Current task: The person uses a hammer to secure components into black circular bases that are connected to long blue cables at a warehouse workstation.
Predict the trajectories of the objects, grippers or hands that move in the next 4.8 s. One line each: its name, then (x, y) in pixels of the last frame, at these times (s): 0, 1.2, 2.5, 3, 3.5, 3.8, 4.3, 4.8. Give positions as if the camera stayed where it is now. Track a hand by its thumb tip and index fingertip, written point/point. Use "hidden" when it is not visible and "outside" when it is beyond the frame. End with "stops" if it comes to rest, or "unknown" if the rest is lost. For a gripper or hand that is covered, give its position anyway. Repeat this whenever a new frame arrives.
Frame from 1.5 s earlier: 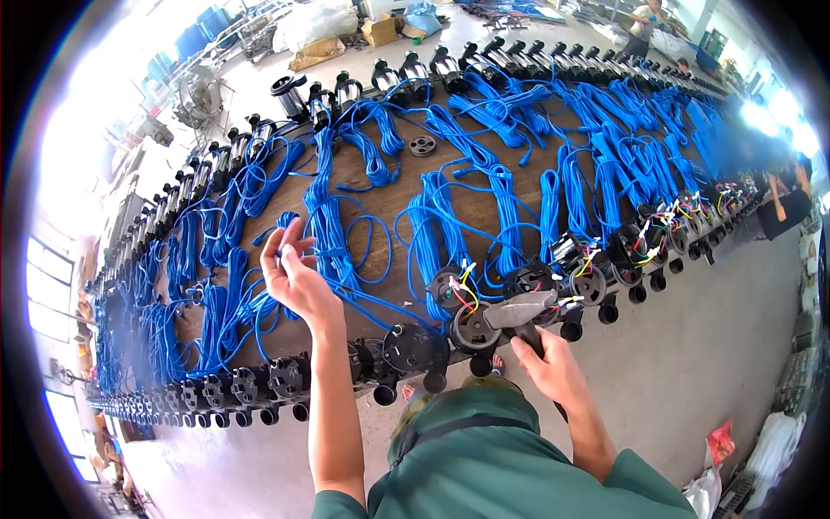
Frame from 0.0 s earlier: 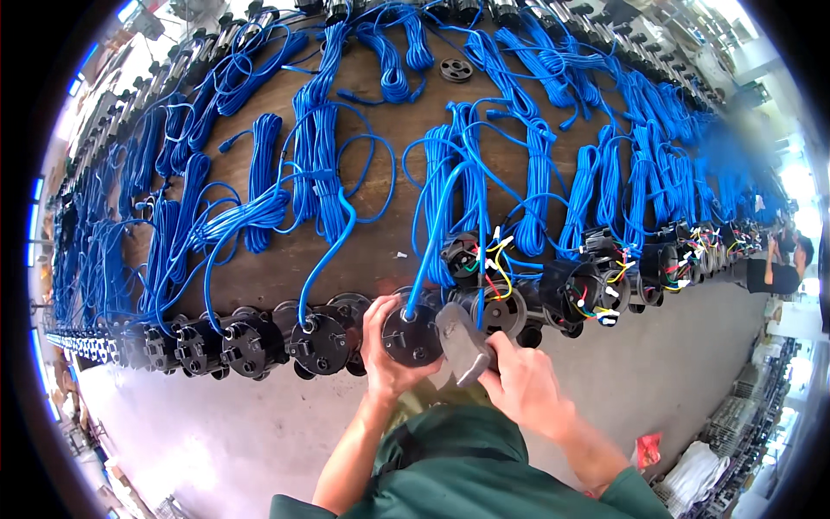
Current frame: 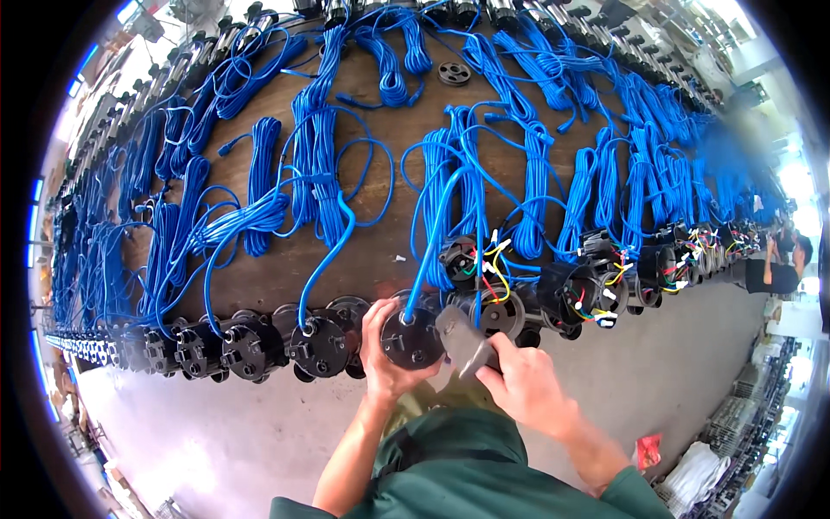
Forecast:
steel hammer with dark handle: (469, 348) (525, 340) (514, 387) (476, 368) (514, 397) (532, 392) (489, 354) (490, 351)
left hand: (442, 356)/(392, 303) (423, 340)/(404, 317) (450, 353)/(381, 294) (445, 349)/(397, 301) (427, 370)/(380, 334) (436, 357)/(423, 338) stops
right hand: (478, 367)/(489, 352) (500, 365)/(499, 379) (491, 427)/(500, 426) (457, 418)/(466, 410) (495, 424)/(499, 420) (504, 401)/(509, 393) (488, 381)/(488, 395) (489, 374)/(490, 393)

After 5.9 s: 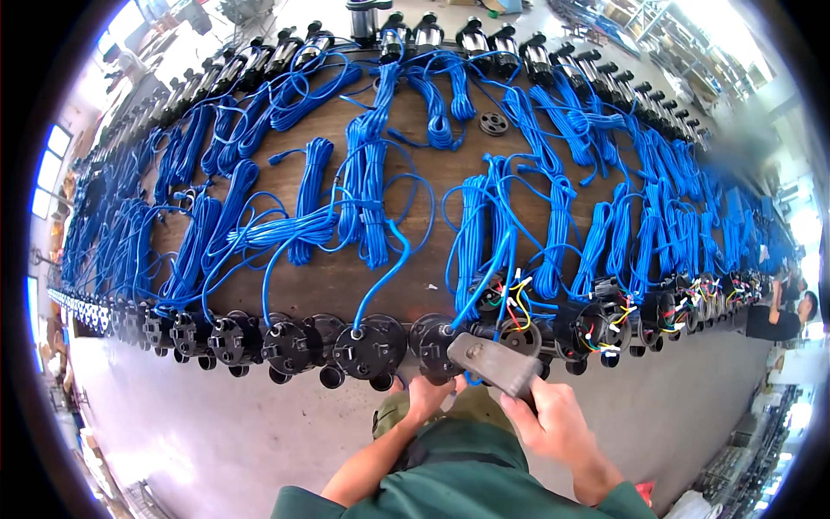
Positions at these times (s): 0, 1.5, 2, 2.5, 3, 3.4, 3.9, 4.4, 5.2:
steel hammer with dark handle: (499, 367) (615, 339) (628, 338) stops
black round pump cap with blue cable: (493, 293) (493, 293) (444, 261) (476, 264) (483, 271) (479, 266) (473, 254) (508, 258) (533, 292)
coiled blue cable bundle: (472, 240) (472, 240) (472, 240) (472, 240) (464, 213) (444, 202) (431, 203) stops
left hand: (453, 379)/(446, 379) (536, 287)/(520, 271) (463, 268)/(456, 276) (383, 170)/(368, 177) (452, 269)/(429, 252) (483, 237)/(476, 235) (507, 292)/(515, 270) (554, 315)/(540, 321) (521, 339)/(481, 314)
right hand: (499, 402)/(507, 388) (618, 362)/(630, 350) (471, 270)/(460, 265) (504, 276)/(501, 263) (520, 283)/(524, 273) (517, 274)/(522, 270) (551, 249)/(521, 265) (546, 254)/(522, 264) (554, 283)/(547, 282)

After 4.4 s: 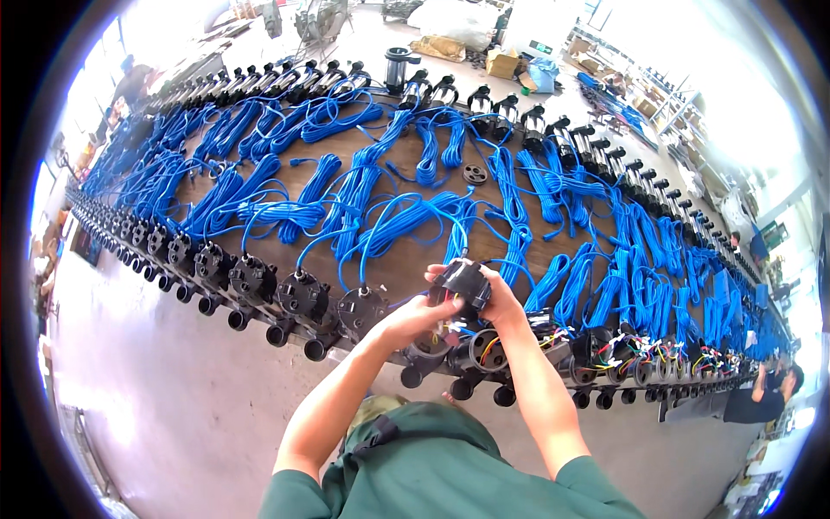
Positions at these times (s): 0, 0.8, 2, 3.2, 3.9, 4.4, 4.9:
steel hammer with dark handle: (560, 361) (560, 361) (560, 361) (553, 383) (481, 371) (488, 347) (445, 340)
black round pump cap with blue cable: (462, 288) (465, 323) (445, 338) (432, 334) (432, 334) (435, 336) (439, 333)
left hand: (462, 303)/(457, 319) (444, 342)/(409, 305) (448, 369)/(418, 320) (437, 334)/(437, 312) (434, 339)/(439, 312) (438, 342)/(434, 313) (449, 361)/(434, 308)
right hand: (471, 259)/(448, 265) (480, 293)/(474, 292) (451, 317)/(454, 306) (552, 401)/(560, 407) (473, 386)/(485, 384) (481, 377)/(491, 381) (443, 362)/(458, 362)

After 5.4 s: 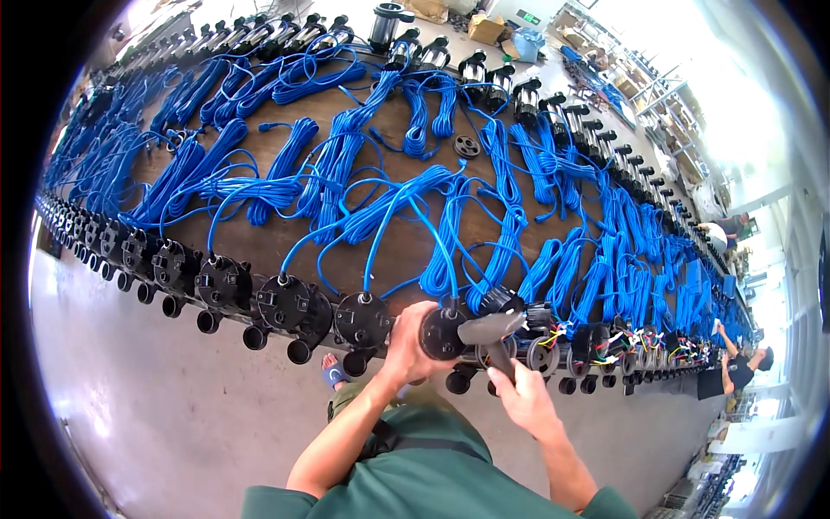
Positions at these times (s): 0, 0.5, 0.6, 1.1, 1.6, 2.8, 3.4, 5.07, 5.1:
steel hammer with dark handle: (494, 337) (465, 336) (525, 341) (532, 369) (498, 381) (520, 375) (497, 389) (472, 345) (454, 346)
black round pump cap with blue cable: (444, 333) (433, 335) (438, 335) (420, 340) (401, 361) (402, 358) (397, 358) (435, 339) (431, 337)
left hand: (454, 354)/(437, 302) (449, 358)/(432, 306) (450, 361)/(432, 308) (433, 370)/(402, 313) (419, 378)/(414, 363) (419, 383)/(408, 364) (418, 387)/(408, 365) (445, 365)/(426, 312) (445, 365)/(426, 312)
right hand: (491, 369)/(500, 369) (469, 376)/(475, 374) (508, 379)/(509, 370) (507, 397)/(502, 404) (485, 404)/(487, 420) (500, 399)/(505, 418) (479, 416)/(486, 435) (462, 384)/(451, 391) (453, 379)/(446, 386)

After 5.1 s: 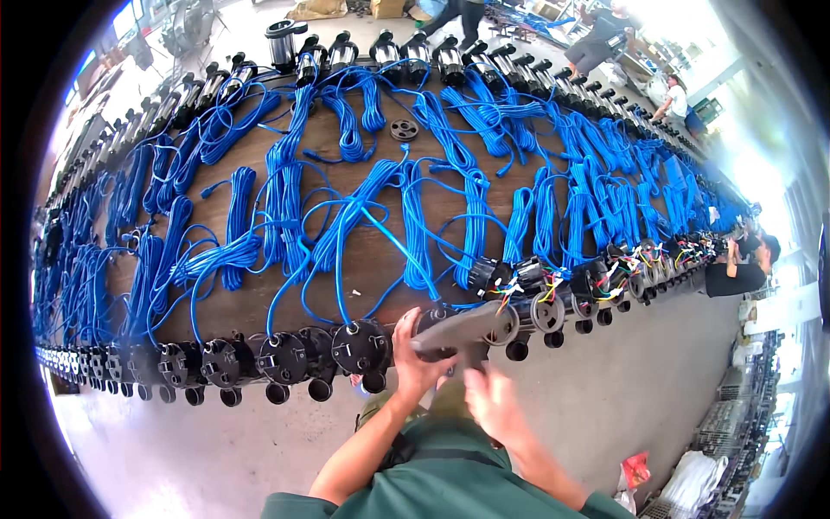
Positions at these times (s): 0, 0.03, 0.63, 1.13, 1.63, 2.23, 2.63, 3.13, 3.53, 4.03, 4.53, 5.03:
steel hammer with dark handle: (463, 335) (448, 339) (536, 358) (510, 369) (514, 343) (516, 361) (534, 366) (632, 294) (635, 283) stops
black round pump cap with blue cable: (434, 330) (432, 330) (439, 326) (438, 325) (438, 322) (445, 310) (440, 329) (445, 337) stops
black round pump cap with blue cable: (590, 282) (590, 282) (590, 282) (590, 282) (590, 282) (590, 282) (590, 282) (590, 282) (590, 282) (591, 276) (580, 258) (575, 261)
black round pump cap with blue cable: hidden hidden hidden hidden hidden hidden hidden (607, 260) (607, 260) (595, 255) (586, 247) (596, 253)
left hand: (451, 353)/(414, 312) (451, 353)/(414, 312) (442, 386)/(417, 367) (437, 383)/(424, 361) (434, 370)/(430, 354) (443, 370)/(428, 358) (432, 382)/(418, 377) (446, 409)/(444, 408) (487, 394)/(484, 391) (559, 269)/(551, 263) (554, 243)/(545, 241) (473, 265)/(460, 259)
right hand: (469, 372)/(463, 380) (460, 369)/(457, 375) (518, 376)/(524, 388) (502, 385)/(508, 399) (515, 358)/(508, 375) (511, 375)/(512, 392) (523, 385)/(527, 396) (631, 307)/(641, 305) (638, 293)/(648, 284) (591, 251)/(588, 245) (588, 236)/(588, 232) (514, 267)/(510, 267)

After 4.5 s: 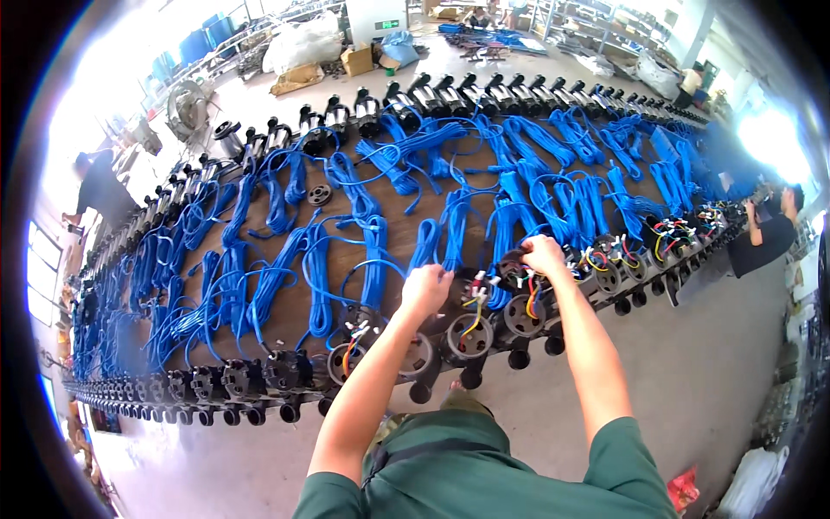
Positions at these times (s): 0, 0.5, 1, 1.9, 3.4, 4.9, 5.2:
black round pump cap with blue cable: (363, 326) (365, 325) (334, 318) (347, 324) (351, 349) (350, 364) (347, 365)
left hand: (447, 276)/(442, 275) (367, 312)/(363, 306) (328, 331)/(314, 309) (361, 347)/(363, 346) (361, 375)/(336, 349) (385, 384)/(345, 347) (382, 376)/(348, 353)
right hand: (521, 256)/(524, 251) (393, 310)/(394, 310) (348, 278)/(344, 308) (340, 295)/(332, 299) (338, 314)/(342, 315) (333, 343)/(334, 340) (326, 351)/(327, 345)

